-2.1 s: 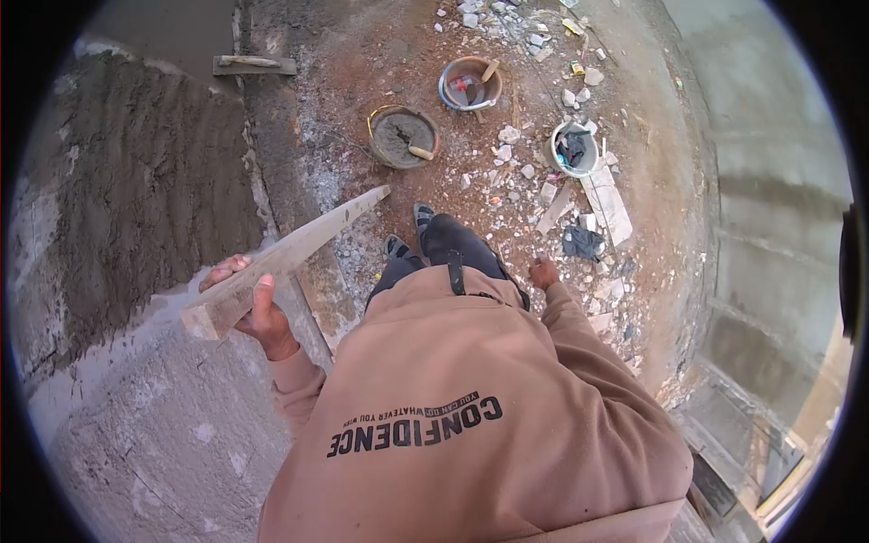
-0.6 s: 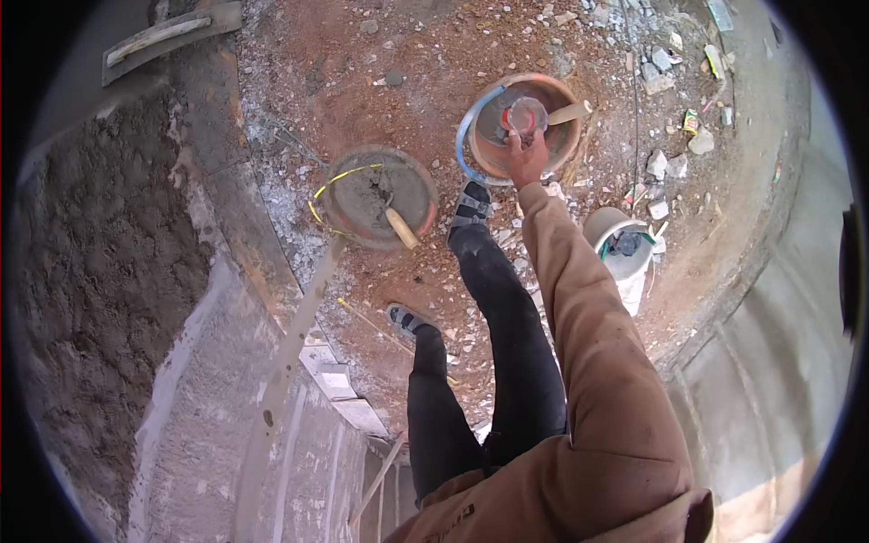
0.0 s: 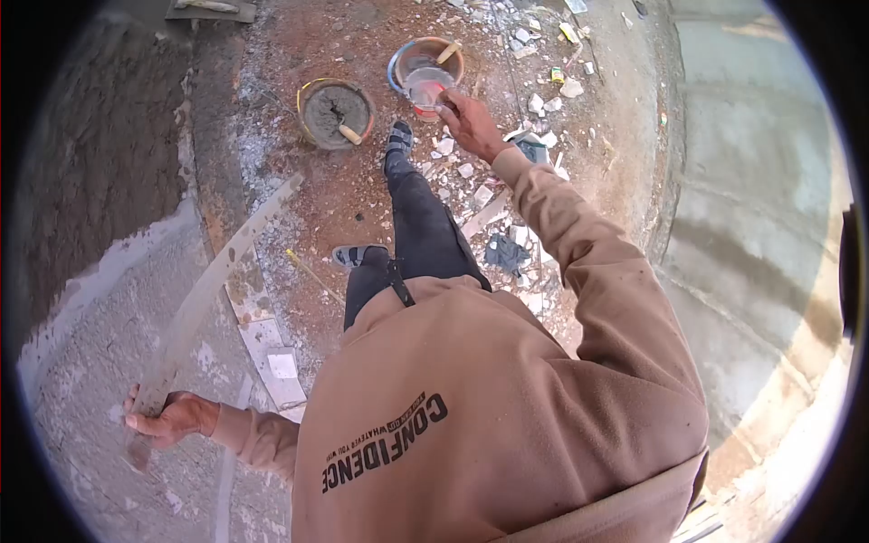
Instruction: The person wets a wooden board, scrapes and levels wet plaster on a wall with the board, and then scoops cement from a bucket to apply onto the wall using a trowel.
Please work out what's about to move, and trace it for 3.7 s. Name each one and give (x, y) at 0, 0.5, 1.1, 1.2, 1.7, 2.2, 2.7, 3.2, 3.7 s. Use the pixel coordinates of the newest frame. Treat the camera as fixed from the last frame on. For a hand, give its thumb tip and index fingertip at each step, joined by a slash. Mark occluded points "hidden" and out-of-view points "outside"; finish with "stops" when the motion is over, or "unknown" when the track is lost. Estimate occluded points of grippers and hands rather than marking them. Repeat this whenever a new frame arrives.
long wooden board: (215, 278) (194, 416) (225, 461) (229, 464) (218, 462) (205, 444) (187, 415) (193, 306) (164, 300)
clear plastic cup with red label: (428, 92) (190, 444) (216, 511) (218, 504) (204, 459) (195, 394) (191, 324) (409, 113) (385, 53)
left hand: (131, 413)/(127, 400) (200, 428)/(169, 430) (218, 490)/(202, 471) (219, 492)/(202, 472) (211, 490)/(191, 466) (189, 470)/(168, 444) (166, 454)/(153, 421) (149, 444)/(145, 392) (125, 420)/(124, 375)
right hand: (441, 110)/(444, 104) (210, 425)/(198, 417) (209, 505)/(203, 506) (207, 499)/(204, 499) (196, 462)/(191, 456) (187, 405)/(183, 401) (196, 321)/(187, 315) (420, 120)/(418, 112) (398, 73)/(399, 69)

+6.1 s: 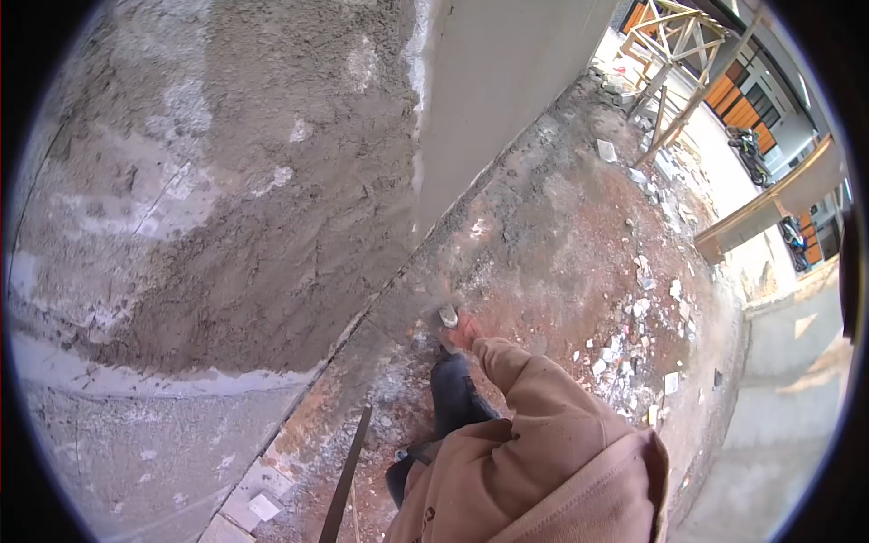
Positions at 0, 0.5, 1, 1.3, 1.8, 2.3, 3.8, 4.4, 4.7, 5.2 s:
long wooden board: hidden outside outside outside outside outside (263, 496) (337, 371) (357, 346) (361, 324)
wooden plastering float: hidden (352, 415) (293, 461) (282, 465) (262, 462) stops

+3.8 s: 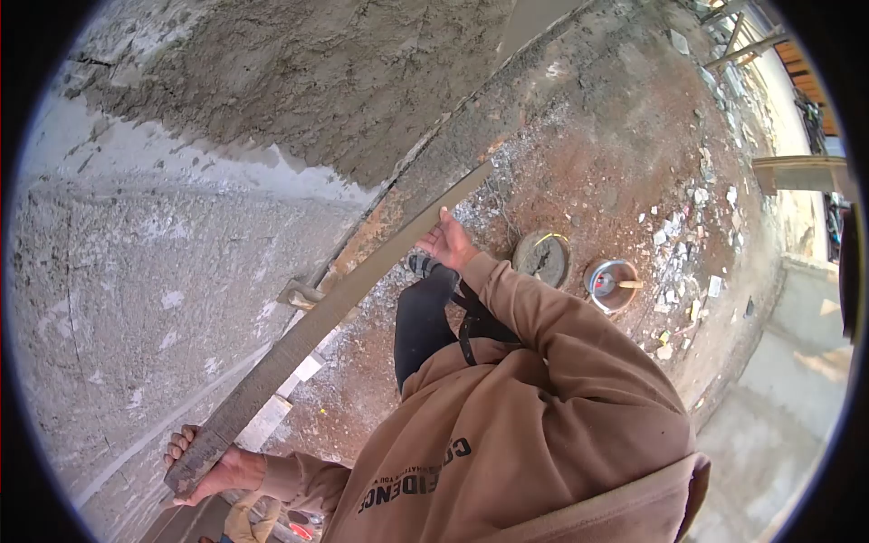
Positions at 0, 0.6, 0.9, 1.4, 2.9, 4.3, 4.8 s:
long wooden board: (333, 308) (411, 181) (427, 164) (429, 145) (431, 135) (434, 131) (437, 126)
left hand: (179, 499)/(175, 457) (314, 265)/(324, 265) (334, 247)/(342, 242) (332, 240)/(340, 235) (340, 230)/(347, 226) (344, 224)/(350, 220) (351, 214)/(357, 211)
right hand: (444, 206)/(424, 213) (466, 133)/(460, 140) (463, 130)/(461, 135) (459, 120)/(457, 120) (455, 113)/(453, 112) (460, 105)/(459, 105) (471, 93)/(468, 96)

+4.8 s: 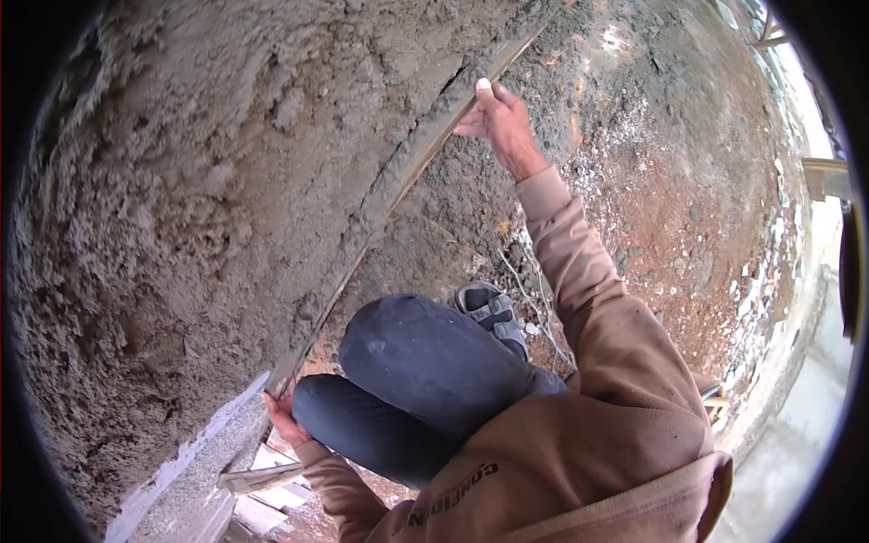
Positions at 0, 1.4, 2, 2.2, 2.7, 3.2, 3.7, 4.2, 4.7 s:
long wooden board: (394, 190) (411, 159) (403, 175) (413, 162) (397, 183) (407, 155) (415, 141) (405, 217) (377, 288)
left hand: (262, 397)/(276, 378) (271, 375)/(275, 361) (266, 388)/(268, 375) (267, 383)/(269, 369) (269, 386)/(271, 373) (266, 383)/(271, 365) (263, 380)/(268, 360) (269, 395)/(272, 379) (275, 402)/(278, 402)
right hand: (477, 87)/(469, 94) (463, 103)/(465, 98) (451, 114)/(449, 109) (476, 78)/(471, 81) (456, 96)/(456, 95) (503, 44)/(491, 42) (504, 14)/(493, 24) (486, 114)/(506, 113) (472, 156)/(475, 173)

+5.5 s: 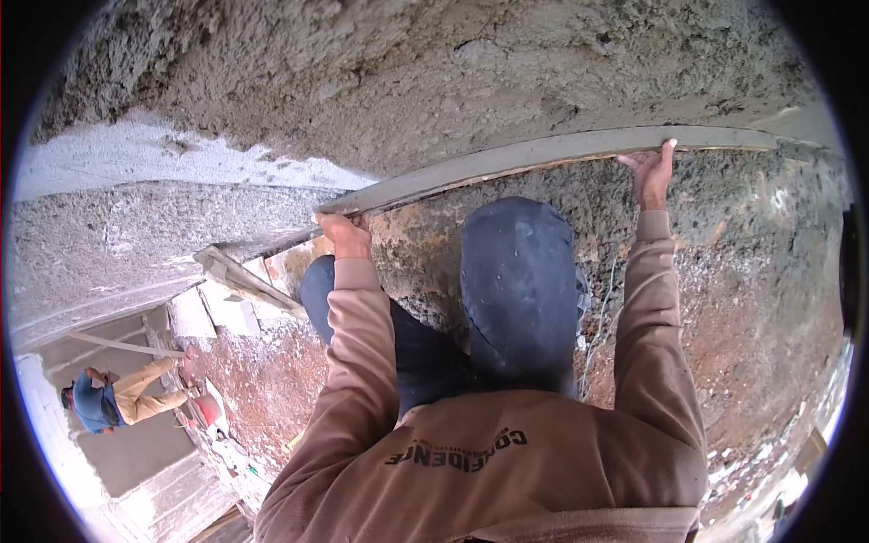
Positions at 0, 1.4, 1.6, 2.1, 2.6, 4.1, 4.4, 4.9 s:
long wooden board: (536, 153) (628, 125) (647, 118) (612, 126) (627, 124) (663, 115) (662, 117) (681, 111)
left hand: (314, 212)/(336, 199) (324, 203)/(331, 195) (344, 197)/(349, 188) (342, 205)/(348, 200) (343, 208)/(349, 202) (372, 192)/(379, 186) (367, 195)/(375, 188) (364, 187)/(369, 179)
right hand: (674, 141)/(652, 129) (694, 126)/(676, 135) (721, 120)/(700, 130) (652, 137)/(645, 149) (665, 131)/(651, 143) (736, 110)/(717, 132) (721, 113)/(704, 128) (756, 104)/(738, 122)

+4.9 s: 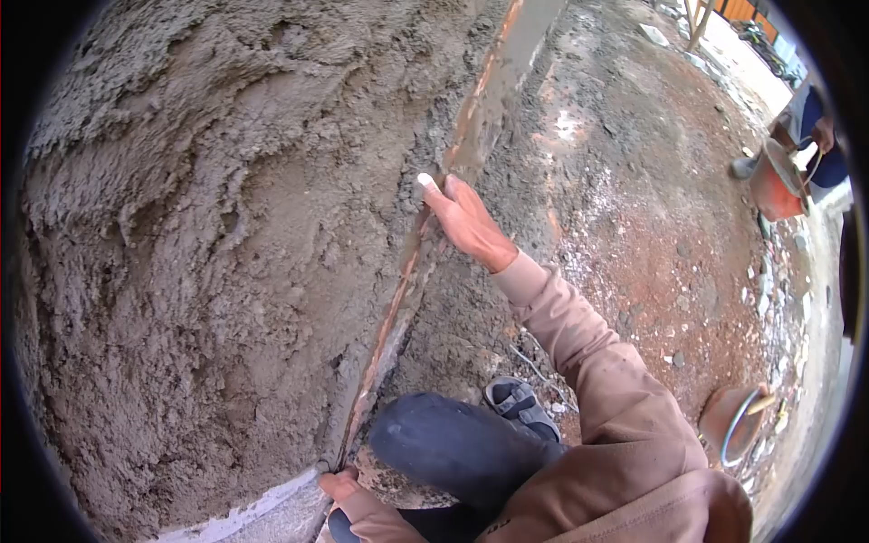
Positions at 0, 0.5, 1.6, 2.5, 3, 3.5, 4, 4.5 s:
long wooden board: (421, 224) (406, 219) (398, 357) hidden hidden hidden hidden hidden
left hand: (318, 465)/(317, 457) (314, 465)/(319, 457) outside unknown
right hand: (423, 180)/(438, 200) (427, 186)/(435, 207) (511, 397)/(522, 386) unknown

